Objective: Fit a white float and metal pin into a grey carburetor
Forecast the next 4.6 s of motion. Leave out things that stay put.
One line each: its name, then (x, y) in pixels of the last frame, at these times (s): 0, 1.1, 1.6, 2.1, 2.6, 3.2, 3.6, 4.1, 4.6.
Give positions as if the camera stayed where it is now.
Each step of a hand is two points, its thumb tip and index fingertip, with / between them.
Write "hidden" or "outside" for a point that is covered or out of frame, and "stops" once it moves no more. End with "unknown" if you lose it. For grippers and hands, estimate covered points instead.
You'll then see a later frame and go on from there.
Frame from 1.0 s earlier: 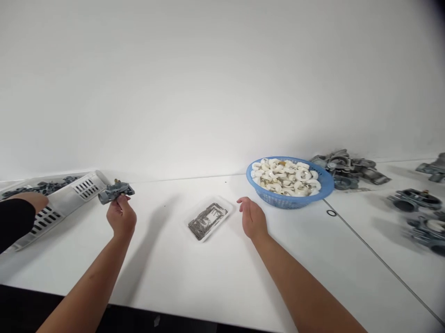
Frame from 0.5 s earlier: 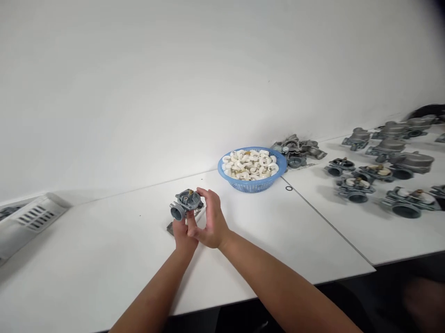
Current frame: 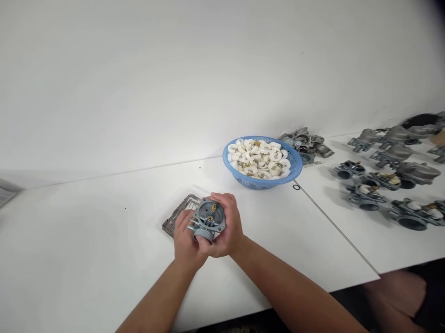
grey metal carburetor: (208, 219) (244, 220) (241, 211) (240, 211) (244, 216) (247, 212) (241, 203) (241, 205) (242, 210)
white plastic float: hidden hidden hidden hidden hidden hidden hidden (271, 192) (253, 209)
left hand: (205, 226)/(208, 219) (239, 234)/(226, 216) (247, 220)/(247, 216) (249, 211)/(239, 198) (258, 220)/(240, 200) (257, 221)/(242, 199) (249, 211)/(233, 190) (241, 215)/(237, 191) (242, 218)/(239, 192)
right hand: (199, 235)/(213, 195) (237, 235)/(241, 201) (231, 225)/(232, 200) (238, 225)/(233, 199) (244, 234)/(240, 206) (281, 169)/(289, 176) (267, 176)/(284, 181) (271, 193)/(271, 194) (255, 212)/(256, 211)

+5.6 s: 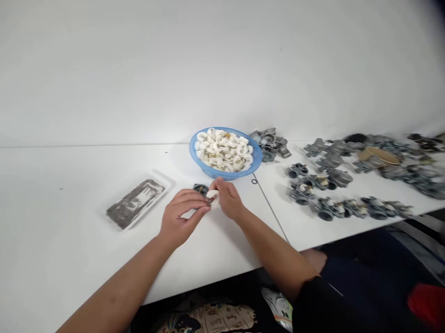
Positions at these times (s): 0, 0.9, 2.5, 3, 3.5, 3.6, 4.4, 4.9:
grey metal carburetor: (201, 191) (201, 191) (201, 191) (201, 191) (201, 191) (201, 191) (201, 191) (195, 199)
white plastic float: (212, 193) (206, 201) (187, 265) (179, 243) (171, 222) (171, 221) (191, 199) (199, 190)
right hand: (215, 175)/(209, 196) (211, 179)/(208, 205) (216, 188)/(199, 184) (219, 188)/(198, 190) (210, 193)/(200, 181) (208, 193)/(199, 181) (192, 202)/(193, 198) (204, 194)/(199, 188)

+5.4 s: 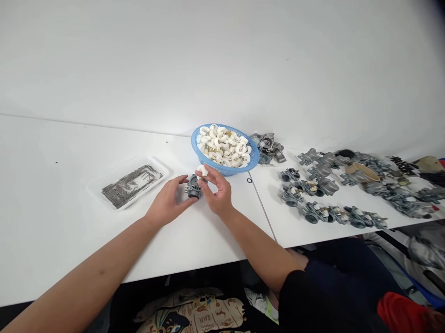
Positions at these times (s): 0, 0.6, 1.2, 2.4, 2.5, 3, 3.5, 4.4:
grey metal carburetor: (194, 187) (187, 193) (187, 193) (193, 187) (192, 187) (193, 187) (192, 188) (189, 187)
white plastic float: (202, 171) (188, 186) (186, 185) (195, 182) (194, 181) (195, 182) (195, 183) (190, 180)
left hand: (196, 198)/(187, 177) (191, 193)/(195, 183) (183, 188)/(188, 181) (192, 194)/(191, 186) (193, 195)/(190, 187) (197, 199)/(185, 192) (197, 198)/(183, 185) (193, 188)/(191, 175)
right hand: (200, 182)/(203, 165) (186, 199)/(189, 183) (195, 190)/(194, 173) (200, 186)/(200, 183) (199, 186)/(200, 184) (196, 191)/(199, 175) (198, 189)/(198, 176) (196, 186)/(195, 179)

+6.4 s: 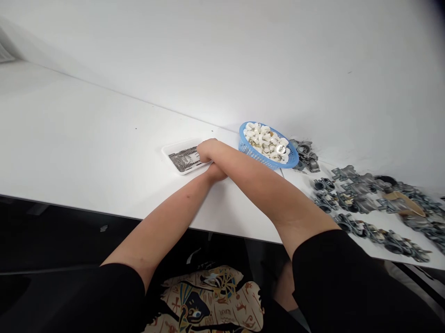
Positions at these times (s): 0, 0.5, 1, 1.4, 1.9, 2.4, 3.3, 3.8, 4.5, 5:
thin metal pin: hidden hidden hidden (252, 164) (249, 167) (245, 169) (246, 170) (246, 170) (246, 170) hidden
right hand: (202, 163)/(201, 160) (195, 163)/(196, 160) (204, 152)/(211, 155) (256, 163)/(252, 167) (253, 169)/(251, 168) (249, 171)/(246, 170) (248, 171)/(246, 172) (248, 172)/(245, 171) (247, 173)/(246, 173) (244, 176)/(247, 168)

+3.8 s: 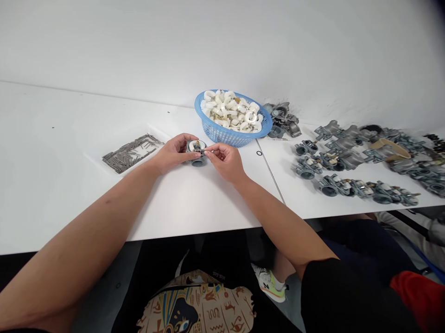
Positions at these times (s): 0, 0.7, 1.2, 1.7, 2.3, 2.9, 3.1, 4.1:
grey metal carburetor: (197, 153) (198, 152) (199, 154) (199, 154) (205, 160) (208, 153) (207, 151) (211, 153)
white plastic float: (197, 146) (198, 146) (198, 146) (199, 146) (207, 154) (209, 147) (209, 146) (212, 147)
left hand: (203, 156)/(199, 143) (202, 157)/(199, 141) (200, 149)/(200, 141) (199, 150)/(201, 141) (203, 167)/(202, 148) (208, 166)/(201, 144) (206, 165)/(198, 142) (205, 167)/(194, 135)
right hand: (204, 153)/(204, 152) (204, 154)/(205, 154) (202, 158)/(208, 148) (199, 163)/(206, 141) (201, 175)/(211, 157) (205, 168)/(210, 144) (204, 167)/(210, 144) (203, 167)/(214, 147)

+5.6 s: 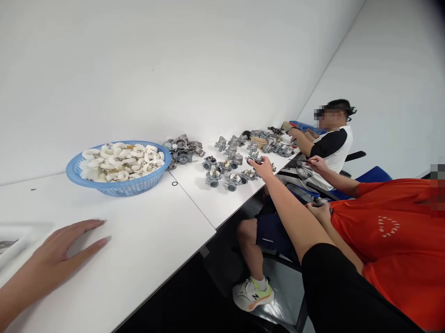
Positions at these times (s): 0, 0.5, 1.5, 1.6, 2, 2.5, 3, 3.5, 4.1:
grey metal carburetor: (255, 159) (245, 156) (187, 170) (188, 169) (189, 168) (188, 170) (186, 170) stops
white plastic float: (256, 155) (246, 152) (187, 167) (188, 166) (188, 166) (188, 166) (185, 166) hidden hidden
left hand: (101, 240)/(99, 224) (103, 243)/(102, 225) (105, 254)/(110, 225) stops
right hand: (247, 160)/(257, 158) (239, 160)/(246, 151) (176, 174)/(192, 167) (177, 174)/(192, 166) (182, 173)/(194, 162) (188, 175)/(195, 164) (182, 173)/(190, 163) (180, 176)/(186, 164) (181, 173)/(182, 169)

